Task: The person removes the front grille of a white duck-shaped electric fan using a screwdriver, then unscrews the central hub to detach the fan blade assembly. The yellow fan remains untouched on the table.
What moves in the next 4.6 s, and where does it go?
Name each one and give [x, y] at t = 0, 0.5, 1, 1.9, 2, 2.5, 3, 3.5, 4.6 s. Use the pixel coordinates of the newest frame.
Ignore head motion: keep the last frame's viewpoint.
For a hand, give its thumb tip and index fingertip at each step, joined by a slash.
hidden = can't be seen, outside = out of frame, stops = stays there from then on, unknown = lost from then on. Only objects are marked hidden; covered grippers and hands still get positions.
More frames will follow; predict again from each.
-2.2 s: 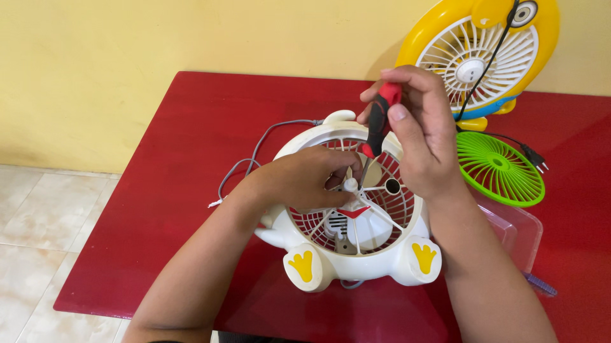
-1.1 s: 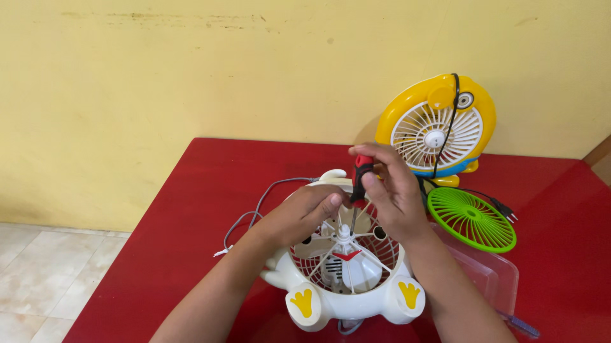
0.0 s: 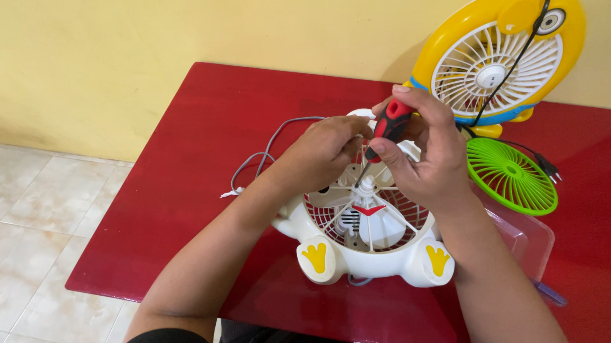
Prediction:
red and black screwdriver: [380, 142] [376, 141] [370, 146] [374, 150] [366, 151] [372, 148] [374, 151] [371, 148] [361, 149]
left hand: [359, 142]/[369, 137] [362, 151]/[384, 122] [378, 176]/[373, 147] [388, 173]/[372, 145] [380, 176]/[372, 142] [373, 174]/[392, 143] [380, 181]/[377, 156] [376, 168]/[377, 143] [384, 170]/[385, 125]
right hand: [371, 144]/[400, 96] [387, 132]/[397, 86] [370, 163]/[389, 94] [369, 160]/[391, 93] [362, 164]/[385, 109] [385, 147]/[369, 123] [365, 166]/[408, 90] [392, 138]/[430, 65] [381, 161]/[376, 107]

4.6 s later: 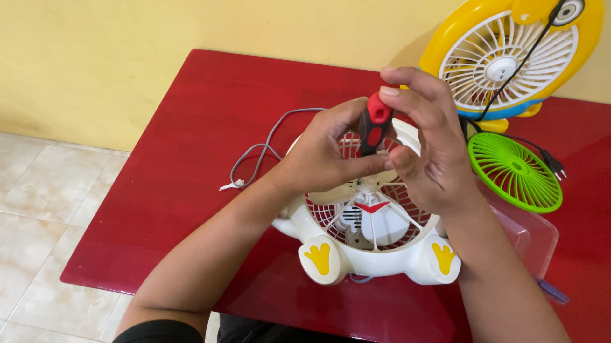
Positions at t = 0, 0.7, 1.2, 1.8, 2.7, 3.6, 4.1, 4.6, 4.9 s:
red and black screwdriver: [370, 141] [380, 152] [381, 144] [368, 148] [372, 148] [373, 141] [427, 142] [420, 142] [417, 141]
left hand: [393, 164]/[396, 115] [398, 183]/[384, 141] [365, 133]/[376, 114] [368, 134]/[369, 123] [360, 142]/[366, 132] [364, 138]/[365, 134] [363, 141]/[373, 135] stops
right hand: [393, 154]/[389, 95] [378, 162]/[402, 115] [390, 135]/[414, 114] [363, 151]/[350, 121] [359, 140]/[386, 116] [372, 146]/[357, 113] [435, 144]/[435, 114] [423, 145]/[427, 117] [418, 144]/[422, 116]

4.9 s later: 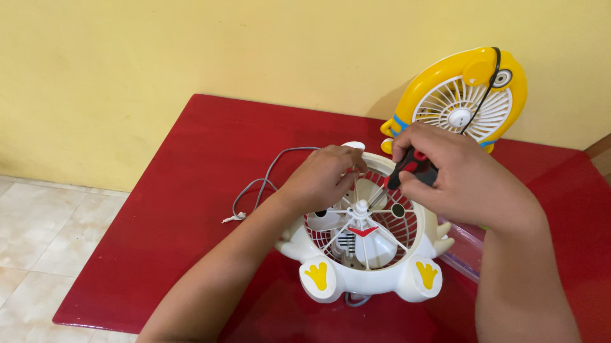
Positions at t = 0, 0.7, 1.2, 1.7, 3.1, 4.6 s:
red and black screwdriver: [399, 175] [396, 176] [393, 176] [391, 181] [393, 176] [376, 176]
right hand: [400, 178]/[402, 156] [397, 179]/[399, 158] [386, 176]/[379, 147] [387, 189]/[369, 161] [389, 176]/[386, 147] [389, 181]/[378, 161]

